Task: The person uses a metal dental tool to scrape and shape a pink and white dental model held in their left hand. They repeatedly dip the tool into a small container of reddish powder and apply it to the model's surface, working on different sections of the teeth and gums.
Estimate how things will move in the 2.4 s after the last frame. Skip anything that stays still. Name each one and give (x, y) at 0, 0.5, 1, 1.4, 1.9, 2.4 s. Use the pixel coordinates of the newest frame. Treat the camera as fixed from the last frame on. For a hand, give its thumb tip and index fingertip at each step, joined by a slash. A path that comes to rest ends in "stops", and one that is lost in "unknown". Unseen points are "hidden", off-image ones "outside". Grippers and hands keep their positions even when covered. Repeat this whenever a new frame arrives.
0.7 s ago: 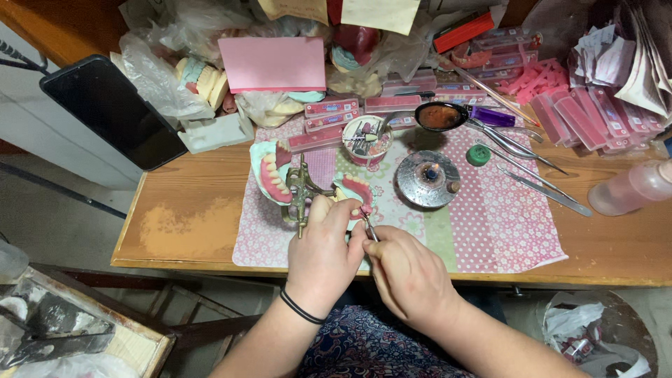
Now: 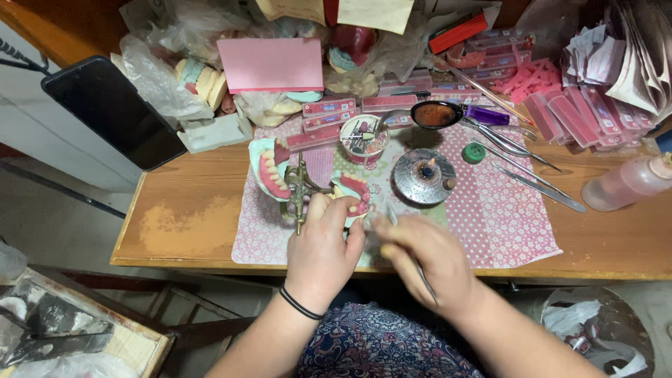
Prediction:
metal dental wax tool: (414, 262) (388, 241) (504, 114) (533, 105) (479, 184) (490, 189)
pink and white dental model on metal articulator: (309, 188) (307, 187) (306, 182) (305, 174) stops
left hand: (359, 224)/(353, 203) (353, 229)/(348, 205) (350, 224)/(341, 202) (344, 222)/(338, 196) (343, 220)/(335, 196) (337, 227)/(332, 208)
right hand: (387, 250)/(378, 230) (369, 216)/(368, 207) (465, 101)/(484, 95) (493, 77)/(506, 78) (504, 195)/(503, 190) (521, 186)/(520, 186)

